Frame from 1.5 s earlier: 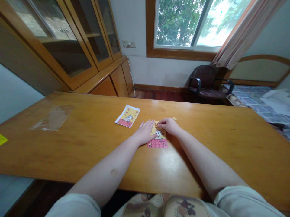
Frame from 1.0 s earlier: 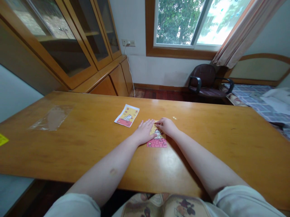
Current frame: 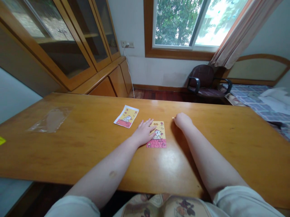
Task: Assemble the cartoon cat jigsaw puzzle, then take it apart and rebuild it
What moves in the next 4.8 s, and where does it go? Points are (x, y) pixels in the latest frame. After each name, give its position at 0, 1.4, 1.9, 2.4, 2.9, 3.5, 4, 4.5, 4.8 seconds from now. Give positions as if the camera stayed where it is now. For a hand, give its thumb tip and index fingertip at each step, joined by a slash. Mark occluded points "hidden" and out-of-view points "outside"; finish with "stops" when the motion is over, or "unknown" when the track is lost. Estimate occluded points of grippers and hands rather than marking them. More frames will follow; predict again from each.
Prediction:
small yellow puzzle piece: (174, 118) (158, 125) (159, 127) hidden hidden hidden hidden hidden hidden
left hand: (156, 134)/(157, 128) (155, 136)/(153, 123) (156, 136)/(153, 123) unknown
right hand: (175, 119)/(177, 120) (158, 127)/(159, 127) (158, 130)/(158, 128) (153, 139)/(157, 127) (150, 137)/(156, 125) (151, 135)/(158, 124) (150, 134)/(158, 127) (153, 131)/(157, 128) (155, 131)/(157, 127)

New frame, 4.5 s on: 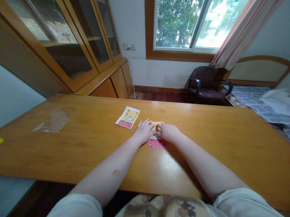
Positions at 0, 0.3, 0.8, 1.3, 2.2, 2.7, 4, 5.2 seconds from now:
left hand: (153, 130)/(155, 126) (152, 129)/(155, 125) (154, 129)/(155, 126) (157, 135)/(155, 123) (157, 132)/(154, 120) (147, 145)/(147, 136) (146, 143)/(148, 136) (149, 142)/(144, 125)
right hand: (154, 132)/(158, 129) (156, 131)/(157, 127) (157, 128)/(158, 128) (157, 128)/(157, 118) (162, 121)/(162, 115) (168, 146)/(165, 139) (170, 144)/(165, 140) (172, 140)/(175, 123)

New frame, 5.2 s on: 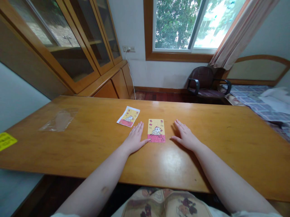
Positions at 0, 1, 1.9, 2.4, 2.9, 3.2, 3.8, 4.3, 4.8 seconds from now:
left hand: (149, 140)/(144, 123) (151, 137)/(145, 122) (153, 143)/(147, 124) (152, 143)/(147, 124) (151, 123)/(150, 121) (151, 120)/(151, 121) (155, 127)/(151, 119) (158, 141)/(157, 120) (158, 131)/(156, 122)
right hand: (171, 137)/(174, 122) (162, 144)/(168, 123) unknown

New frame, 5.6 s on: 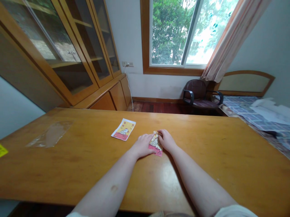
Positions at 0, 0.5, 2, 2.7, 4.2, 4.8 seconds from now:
left hand: (156, 153)/(155, 134) (154, 152)/(152, 136) (154, 149)/(151, 137) (154, 148)/(152, 140) (148, 136)/(152, 133) (151, 135)/(151, 134)
right hand: (158, 135)/(156, 132) (152, 154)/(152, 134) (153, 144)/(155, 140) (151, 149)/(155, 140) (160, 138)/(156, 134) (158, 135)/(157, 134)

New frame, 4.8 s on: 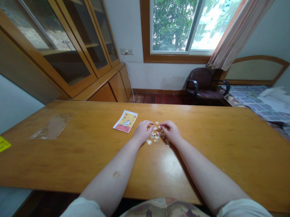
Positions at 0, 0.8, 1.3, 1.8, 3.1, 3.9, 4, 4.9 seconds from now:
left hand: (153, 126)/(154, 125) (156, 129)/(156, 129) (154, 128)/(154, 130) (155, 130)/(155, 133) (156, 129)/(158, 128) (153, 131)/(155, 129) (152, 129)/(155, 128) (151, 125)/(152, 126)
right hand: (162, 126)/(160, 126) (159, 129)/(159, 128) (161, 127)/(160, 128) (159, 130)/(158, 131) (161, 128)/(160, 129) (167, 134)/(164, 133) (166, 131)/(164, 132) (162, 129)/(163, 124)

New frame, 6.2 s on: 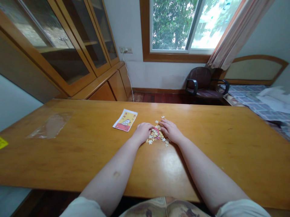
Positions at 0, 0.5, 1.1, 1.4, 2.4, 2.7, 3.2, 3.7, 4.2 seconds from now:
cartoon cat jigsaw puzzle: (157, 134) (156, 134) (151, 134) (153, 134) (157, 134) (156, 134) (155, 134) (156, 127) (157, 121)
left hand: (152, 130)/(155, 128) (149, 123)/(151, 122) (147, 141)/(143, 130) (148, 136)/(149, 134) (158, 127)/(157, 120) (157, 125)/(158, 124) (152, 126)/(154, 127) (156, 122)/(158, 120) (152, 117)/(158, 116)
right hand: (161, 128)/(159, 123) (161, 126)/(161, 119) (154, 141)/(155, 126) (156, 132)/(158, 133) (158, 127)/(157, 120) (158, 125)/(155, 126) (159, 128)/(157, 123) (157, 124)/(154, 119) (158, 117)/(154, 120)

